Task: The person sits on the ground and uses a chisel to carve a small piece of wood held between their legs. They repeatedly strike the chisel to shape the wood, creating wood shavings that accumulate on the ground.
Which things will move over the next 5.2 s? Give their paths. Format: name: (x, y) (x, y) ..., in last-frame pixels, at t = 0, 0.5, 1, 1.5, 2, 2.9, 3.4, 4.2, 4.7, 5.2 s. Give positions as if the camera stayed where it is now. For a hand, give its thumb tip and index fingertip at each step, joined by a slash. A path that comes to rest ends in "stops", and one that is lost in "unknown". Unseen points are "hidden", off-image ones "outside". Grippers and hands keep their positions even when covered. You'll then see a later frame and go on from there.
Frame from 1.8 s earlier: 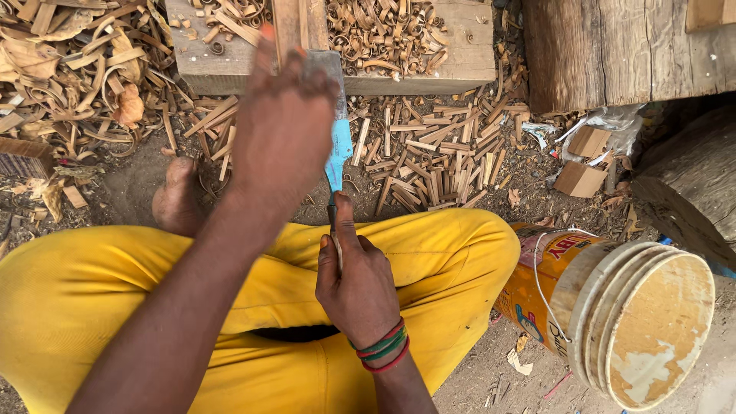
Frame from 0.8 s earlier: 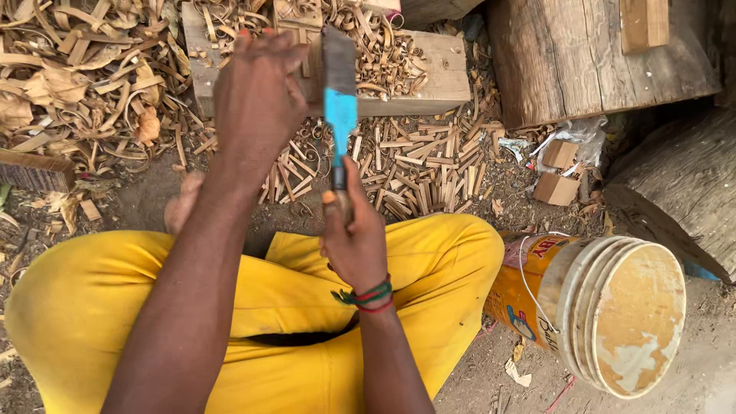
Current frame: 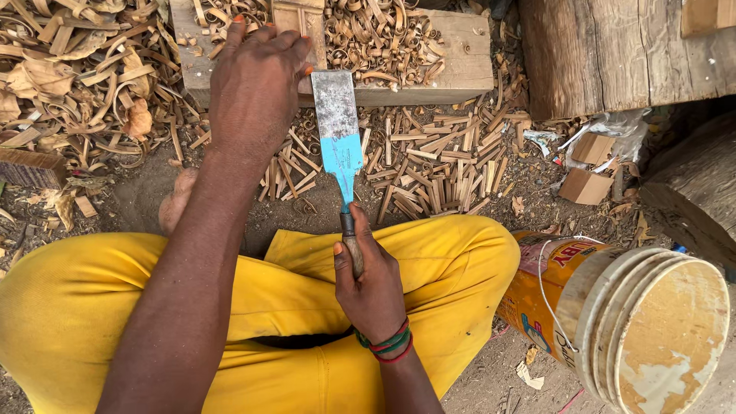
wide blue chisel with wooden handle: (344, 170) (345, 171) (332, 168) (328, 163) (320, 149) (360, 169) (353, 169) (349, 171) (341, 162) (335, 125)
left hand: (301, 75)/(306, 47) (283, 80)/(308, 47) (283, 83)/(305, 43) (278, 82)/(302, 41) (323, 118)/(320, 91) (297, 82)/(313, 60) (302, 73)/(309, 55) (299, 85)/(313, 46) (289, 88)/(314, 45) (322, 88)/(322, 54)
right hand: (338, 246)/(355, 203) (340, 252)/(355, 206) (332, 250)/(346, 205) (327, 247)/(343, 197) (315, 224)/(328, 179) (350, 242)/(366, 205) (349, 244)/(364, 206) (346, 250)/(362, 210) (340, 245)/(355, 198) (321, 205)/(337, 156)

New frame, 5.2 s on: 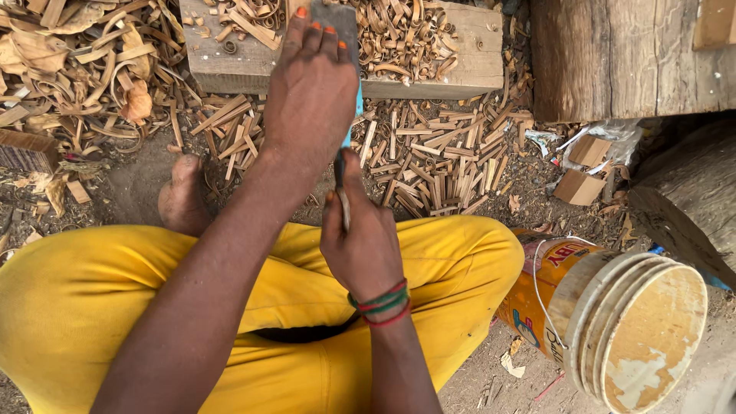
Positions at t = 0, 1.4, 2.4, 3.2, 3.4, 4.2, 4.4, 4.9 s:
wide blue chisel with wooden handle: (346, 117) (363, 163) (360, 169) (352, 162) (349, 155) (333, 113) (350, 117) (363, 166)
left hand: (332, 79)/(333, 43) (293, 72)/(321, 47) (307, 66)/(321, 49) (301, 74)/(323, 44) (296, 82)/(322, 43) (322, 83)/(324, 59) (304, 64)/(318, 33) (314, 79)/(316, 56)
right hand: (332, 198)/(349, 148) (355, 239)/(371, 198) (355, 245)/(371, 206) (349, 243)/(364, 201) (347, 239)/(362, 192) (319, 191)/(334, 145) (341, 198)/(361, 157) (355, 241)/(370, 202)

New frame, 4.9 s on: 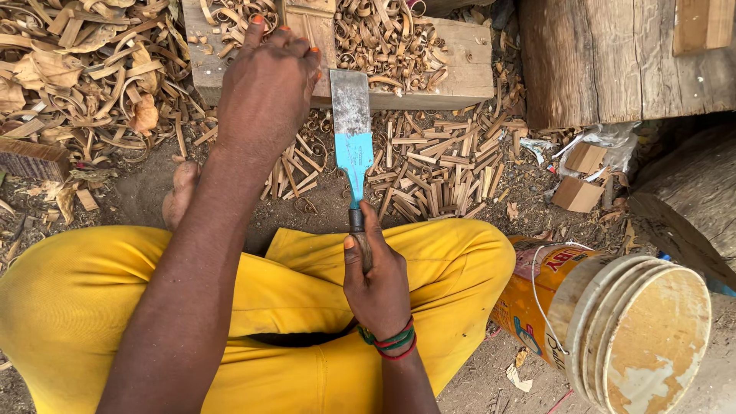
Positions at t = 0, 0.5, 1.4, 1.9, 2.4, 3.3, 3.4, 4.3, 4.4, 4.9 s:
wide blue chisel with wooden handle: (355, 168) (356, 167) (346, 162) (345, 147) (328, 109) (349, 168) (348, 167) (337, 139) (332, 129) (359, 128)
small thin wooden stick: (309, 34) (318, 36) (315, 30) (315, 37) (315, 36) (315, 33) (314, 32) (308, 32) (310, 34) (323, 45)
left hand: (309, 84)/(310, 62) (313, 80)/(318, 60) (294, 78)/(316, 52) (332, 119)/(331, 88) (295, 66)/(320, 34) (295, 83)/(321, 56) (294, 84)/(320, 55) (325, 113)/(323, 89) (319, 93)/(317, 69) (298, 75)/(317, 40)
right hand: (347, 241)/(363, 203) (348, 242)/(366, 201) (345, 242)/(357, 198) (337, 225)/(350, 177) (320, 187)/(339, 138) (351, 244)/(362, 204) (352, 244)/(362, 203) (335, 222)/(343, 177) (327, 206)/(335, 162) (346, 209)/(368, 164)

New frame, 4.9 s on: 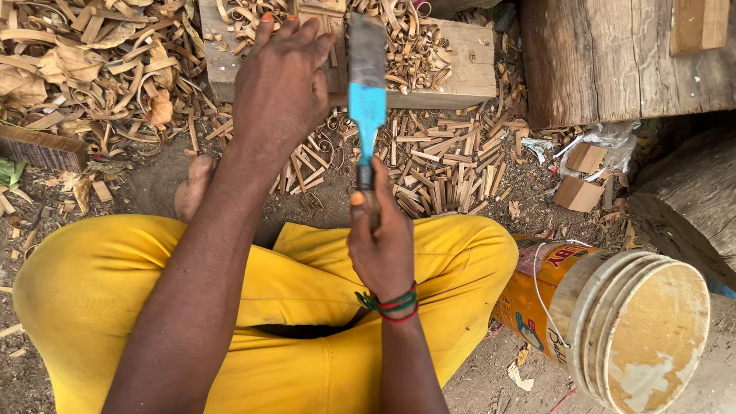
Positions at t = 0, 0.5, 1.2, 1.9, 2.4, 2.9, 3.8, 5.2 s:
wide blue chisel with wooden handle: (367, 122) (366, 153) (361, 161) (353, 158) (349, 138) (343, 115) (360, 159) (362, 158)
small thin wooden stick: (331, 43) (326, 33) (325, 33) (323, 29) (321, 32) stops
left hand: (307, 72)/(326, 38) (324, 74)/(329, 57) (301, 83)/(326, 52) (303, 78)/(325, 49) (325, 102)/(325, 87) (307, 73)/(325, 41) (308, 77)/(328, 54) (320, 75)/(323, 61)
right hand: (353, 200)/(374, 157) (360, 224)/(374, 189) (357, 236)/(373, 197) (350, 236)/(362, 193) (339, 216)/(351, 170) (331, 191)/(352, 147) (349, 231)/(365, 193) (352, 232)/(369, 190)

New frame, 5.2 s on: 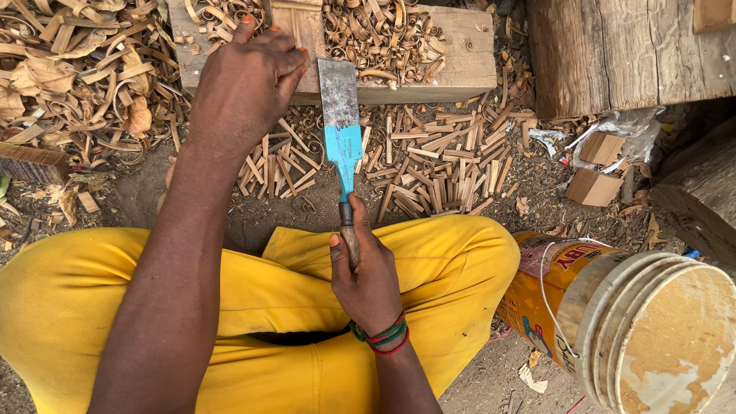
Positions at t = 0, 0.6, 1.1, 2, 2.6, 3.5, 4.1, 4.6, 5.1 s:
wide blue chisel with wooden handle: (344, 160) (346, 161) (331, 170) (327, 166) (359, 175) (361, 184) (404, 199) (546, 192) (567, 183)
small thin wooden stick: (297, 32) (303, 28) (300, 27) (298, 28) (302, 34) (281, 110) hidden hidden hidden
left hand: (299, 73)/(302, 57) (300, 73)/(306, 51) (285, 78)/(304, 46) (281, 77)/(300, 45) (280, 79)/(310, 49) (287, 123)/(274, 70) (252, 154)/(256, 123) (324, 177)/(329, 172) (360, 182)/(368, 173)
right hand: (336, 239)/(354, 194) (338, 241)/(355, 198) (335, 251)/(347, 209) (332, 245)/(342, 205) (356, 251)/(368, 216) (355, 253)/(368, 214) (394, 262)/(410, 221) (501, 259)/(535, 226) (517, 253)/(543, 218)

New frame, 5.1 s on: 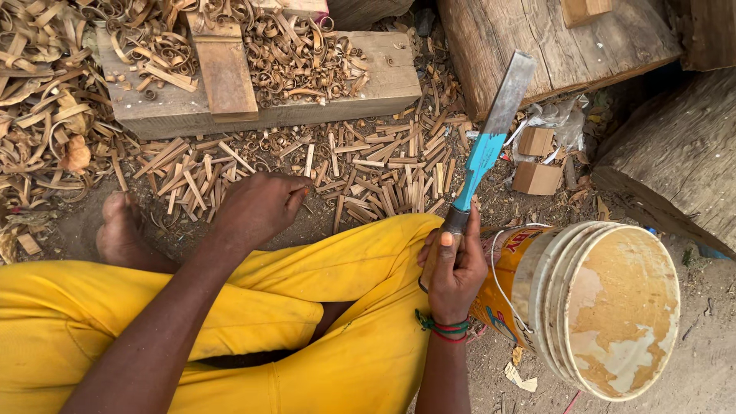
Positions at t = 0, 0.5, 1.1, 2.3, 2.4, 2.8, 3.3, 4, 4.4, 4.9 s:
wide blue chisel with wooden handle: (480, 164) (491, 161) (483, 157) (480, 159) (479, 160) (474, 163) (457, 162) (327, 188) (326, 190) (305, 188)
small thin wooden stick: hidden hidden hidden (373, 188) (374, 188) (358, 171) (258, 101) (230, 65) stops
left hand: (304, 195)/(312, 188) (352, 169)/(370, 163) (377, 183)/(380, 182) (360, 193)/(369, 181) (360, 194)/(369, 182) (349, 184)/(351, 170) (252, 111)/(256, 92) (230, 102)/(237, 88) stops
right hand: (447, 234)/(471, 201) (452, 225)/(471, 196) (447, 219)/(469, 192) (448, 228)/(471, 198) (447, 230)/(471, 199) (445, 231)/(468, 200) (432, 229)/(456, 200) (328, 257)/(345, 223) (327, 257)/(344, 223) (306, 258)/(325, 218)

